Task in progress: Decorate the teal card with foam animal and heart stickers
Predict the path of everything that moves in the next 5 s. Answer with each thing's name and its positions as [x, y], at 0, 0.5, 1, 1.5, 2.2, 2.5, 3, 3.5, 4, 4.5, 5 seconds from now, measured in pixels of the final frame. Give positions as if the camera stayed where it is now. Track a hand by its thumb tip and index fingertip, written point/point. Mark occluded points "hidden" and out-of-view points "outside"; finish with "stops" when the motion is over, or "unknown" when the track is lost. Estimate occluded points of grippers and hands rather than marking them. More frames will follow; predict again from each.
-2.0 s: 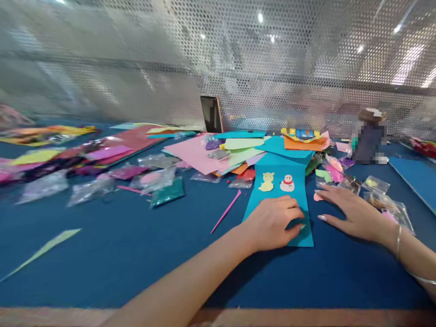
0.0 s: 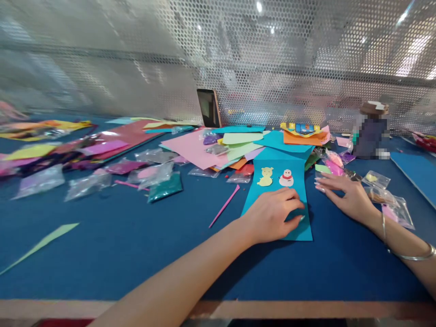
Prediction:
pink foam heart sticker: [316, 199] [315, 210] [316, 213] [312, 213] [313, 213] [300, 197] [288, 196] [289, 198] stops
left hand: [299, 217]/[304, 209] [319, 214]/[316, 188] [317, 223]/[312, 205] [315, 217]/[307, 211] [315, 222]/[313, 206] [300, 199]/[294, 196] [292, 206]/[288, 191] [291, 201]/[289, 199] [286, 198]/[283, 195] [273, 204]/[289, 203] [277, 199]/[285, 203]
right hand: [324, 188]/[316, 182] [319, 202]/[312, 192] [318, 206]/[310, 195] [317, 215]/[308, 196] [315, 215]/[309, 195] [322, 197]/[317, 187] [320, 204]/[314, 202] [317, 211]/[309, 210] [317, 214]/[307, 199] [306, 232]/[297, 211] [301, 240]/[296, 211]

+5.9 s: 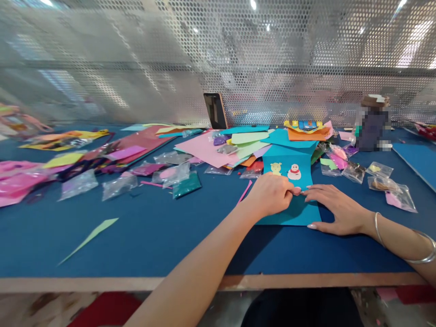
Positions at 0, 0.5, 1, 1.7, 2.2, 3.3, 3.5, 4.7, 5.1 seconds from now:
clear bag of green foam pieces: [328, 166] [328, 166] [328, 166] [313, 165] [314, 168] [310, 183] [311, 173] stops
left hand: [289, 190]/[294, 194] [299, 190]/[296, 183] [293, 186]/[288, 188] [307, 184]/[315, 170] [308, 185]/[313, 180] [299, 188]/[311, 190] [292, 182]/[310, 183] [302, 180]/[304, 183] [304, 178]/[304, 179]
right hand: [311, 227]/[305, 205] [314, 216]/[310, 206] [331, 179]/[327, 172] [316, 165]/[310, 167] [316, 180]/[310, 181] [314, 188]/[303, 168] [306, 185]/[310, 159] [313, 170]/[318, 185] [315, 173]/[318, 187]

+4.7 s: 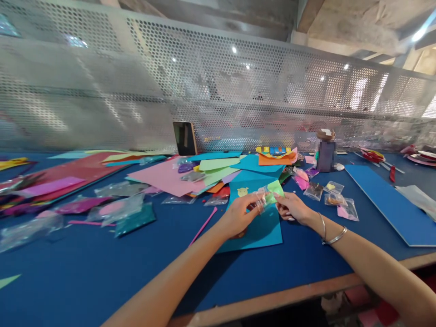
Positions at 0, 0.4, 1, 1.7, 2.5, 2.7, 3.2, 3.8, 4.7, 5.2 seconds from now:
clear bag of green foam pieces: [271, 192] [269, 193] [270, 193] [288, 191] stops
small green foam sticker: hidden hidden hidden [261, 195] [272, 203] [271, 206] [266, 207] [272, 208] [271, 206] [272, 204]
right hand: [271, 192]/[279, 205] [272, 195]/[279, 207] [271, 196]/[277, 209] [289, 186]/[291, 182] [271, 209]/[275, 216] [266, 213]/[271, 216] [265, 206]/[269, 217] [267, 199]/[268, 213] [268, 202]/[271, 214] [269, 198]/[273, 210]

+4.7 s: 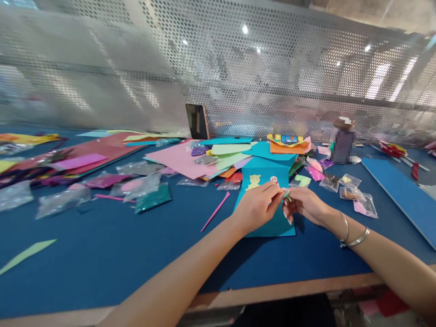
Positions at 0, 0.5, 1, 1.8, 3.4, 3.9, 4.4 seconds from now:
small green foam sticker: [287, 195] [288, 194] [289, 194] [295, 185] [284, 191] [283, 188] hidden
left hand: [282, 193]/[281, 199] [280, 193]/[285, 193] [284, 196]/[286, 197] [293, 211]/[291, 214] unknown
right hand: [284, 191]/[286, 203] [285, 187]/[288, 200] [285, 189]/[289, 205] [292, 177]/[295, 192] [280, 191]/[283, 198] [282, 189]/[281, 195] unknown

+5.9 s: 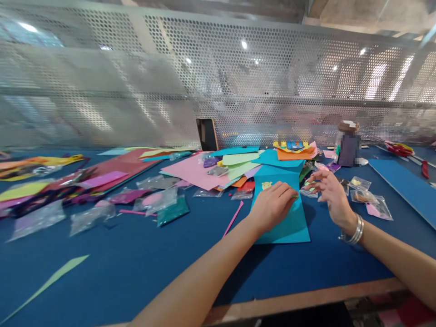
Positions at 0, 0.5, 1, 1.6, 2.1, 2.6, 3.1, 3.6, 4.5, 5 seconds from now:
small green foam sticker: hidden [296, 206] [296, 206] hidden hidden [286, 197] [297, 195] [296, 201] stops
left hand: [296, 196]/[296, 197] [297, 204]/[294, 208] [294, 203]/[295, 206] [297, 202]/[293, 202] [293, 202]/[293, 206] [297, 198]/[292, 196] [298, 200]/[297, 198] [297, 202]/[298, 196] [296, 203]/[293, 190] [299, 205]/[298, 200]

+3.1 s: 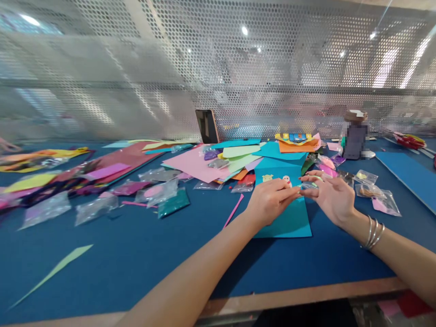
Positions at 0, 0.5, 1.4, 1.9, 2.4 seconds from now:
left hand: [300, 194]/[298, 192] [299, 196]/[300, 190] [298, 197]/[295, 183] [300, 199]/[300, 193] [294, 199]/[287, 208]
right hand: [325, 178]/[311, 175] [314, 194]/[306, 182] [314, 185]/[304, 185] [316, 182]/[307, 174] [293, 206]/[284, 200]

